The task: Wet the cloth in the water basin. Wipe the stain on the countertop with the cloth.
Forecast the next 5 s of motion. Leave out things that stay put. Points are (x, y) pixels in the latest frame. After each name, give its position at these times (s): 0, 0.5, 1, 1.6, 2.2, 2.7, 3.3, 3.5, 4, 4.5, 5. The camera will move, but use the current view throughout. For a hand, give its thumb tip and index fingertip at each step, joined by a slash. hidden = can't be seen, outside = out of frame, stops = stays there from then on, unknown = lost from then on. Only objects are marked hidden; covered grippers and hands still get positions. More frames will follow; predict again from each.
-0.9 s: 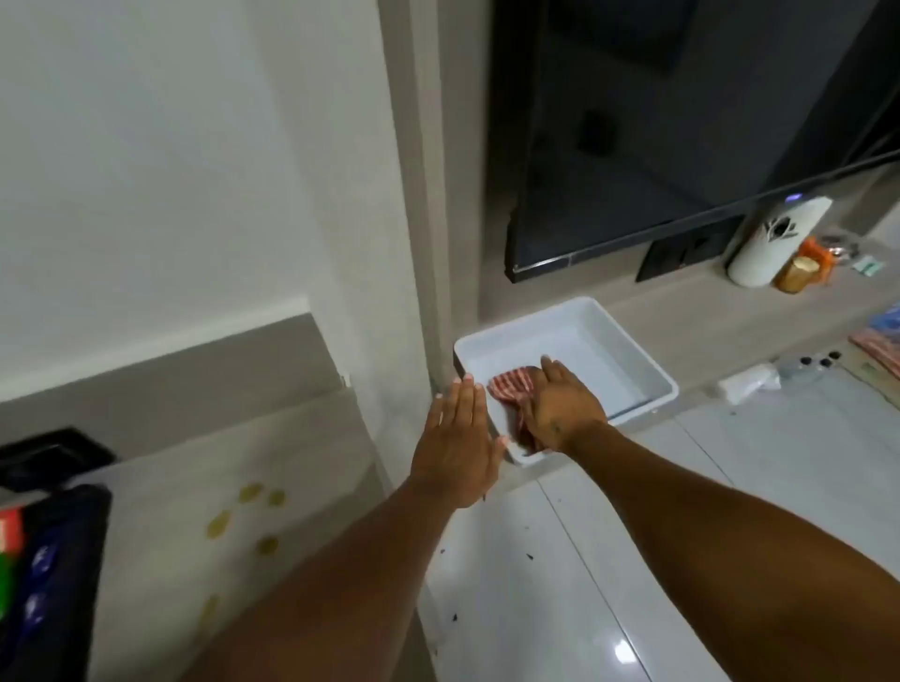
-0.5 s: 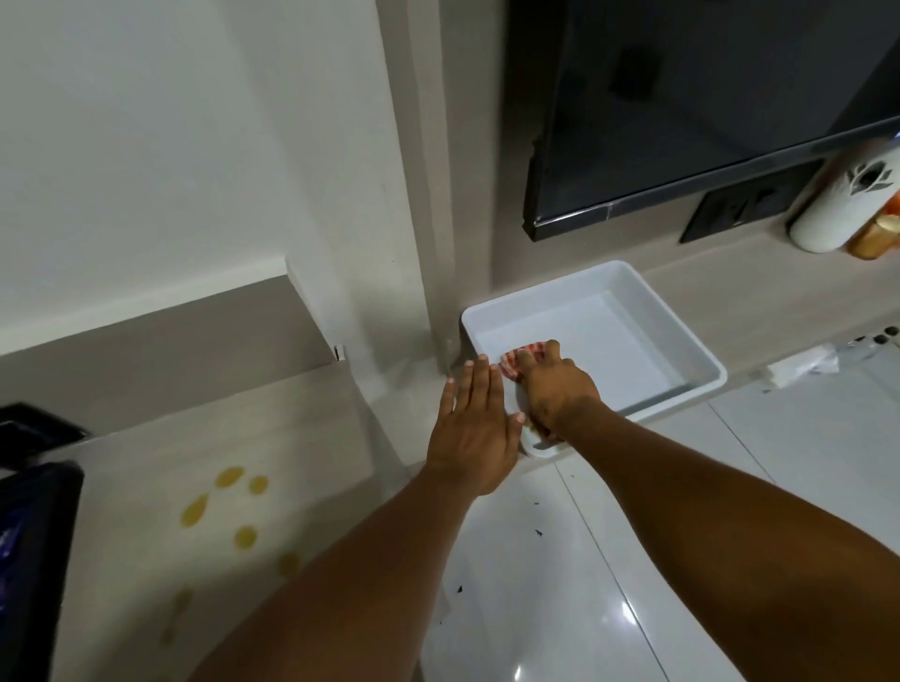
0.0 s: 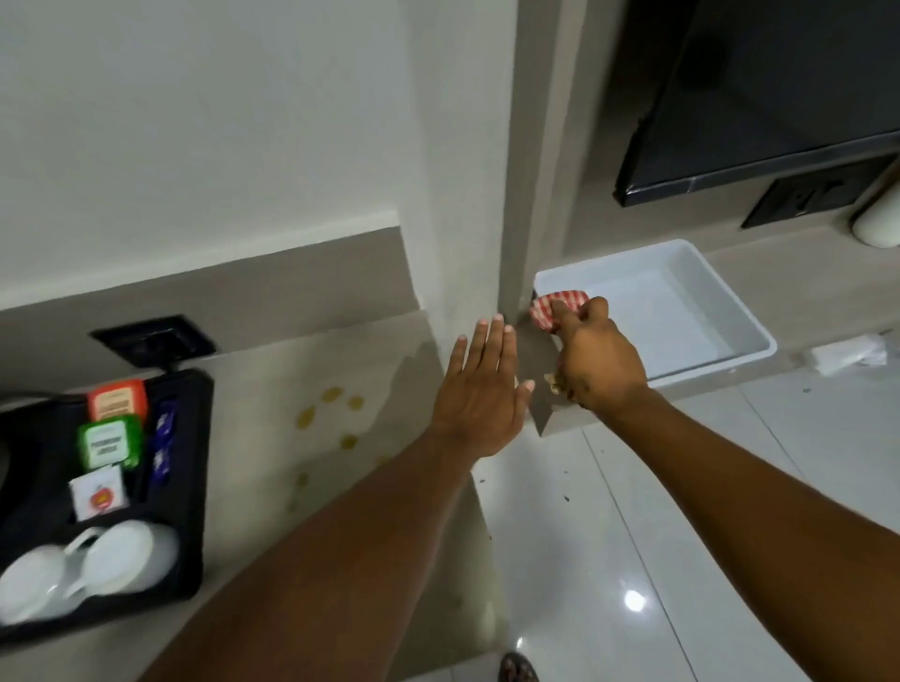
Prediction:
red and white checked cloth: (557, 315) (406, 578) (426, 561) (414, 413) (373, 367) (342, 377) (313, 391) (256, 457) (275, 460) (334, 481) (396, 524)
left hand: (527, 381)/(506, 330) (277, 652)/(248, 577) (271, 664)/(235, 579) (272, 658)/(237, 576) (272, 658)/(234, 575) (274, 659)/(235, 575) (274, 660)/(233, 577) (273, 661)/(233, 578) stops
right hand: (570, 348)/(556, 307) (397, 578)/(418, 577) (375, 574)/(413, 533) (388, 438)/(406, 401) (344, 387)/(361, 356) (318, 408)/(332, 370) (286, 429)/(301, 385) (235, 510)/(238, 461) (259, 507)/(262, 455) (306, 528)/(327, 471) (368, 570)/(385, 505)

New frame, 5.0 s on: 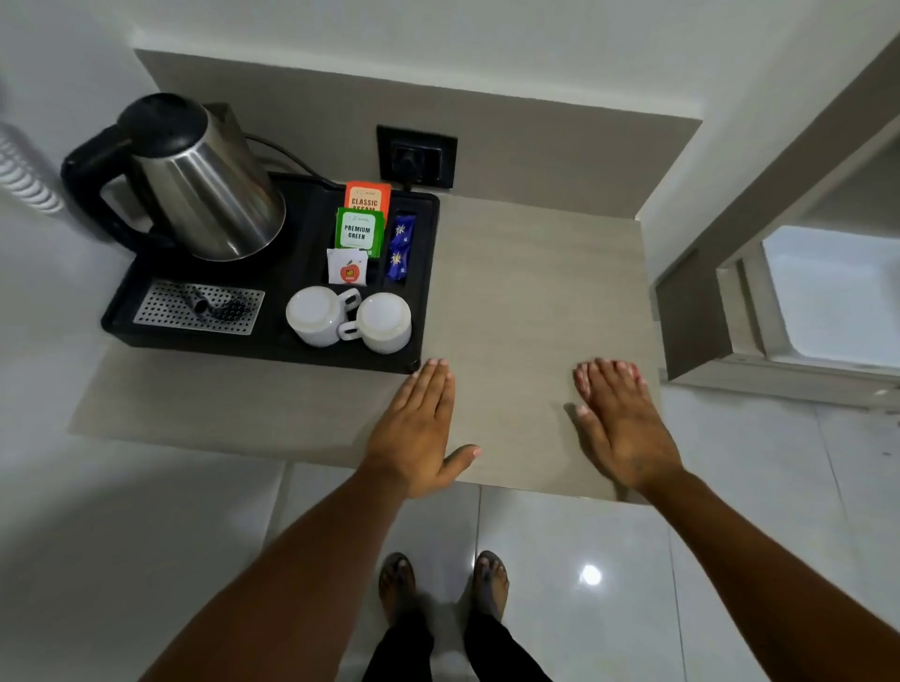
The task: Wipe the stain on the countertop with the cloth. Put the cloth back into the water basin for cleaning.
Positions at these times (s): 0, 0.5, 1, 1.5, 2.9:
red and white checked cloth: (609, 380) (574, 426) (563, 302) (590, 278) (836, 261)
left hand: (476, 442)/(445, 373) (469, 435)/(449, 372) (471, 435)/(460, 371) (472, 435)/(460, 374) (809, 307)/(790, 252)
right hand: (581, 403)/(591, 365) (560, 457)/(554, 414) (547, 314)/(545, 292) (576, 287)/(570, 267) (800, 289)/(832, 251)

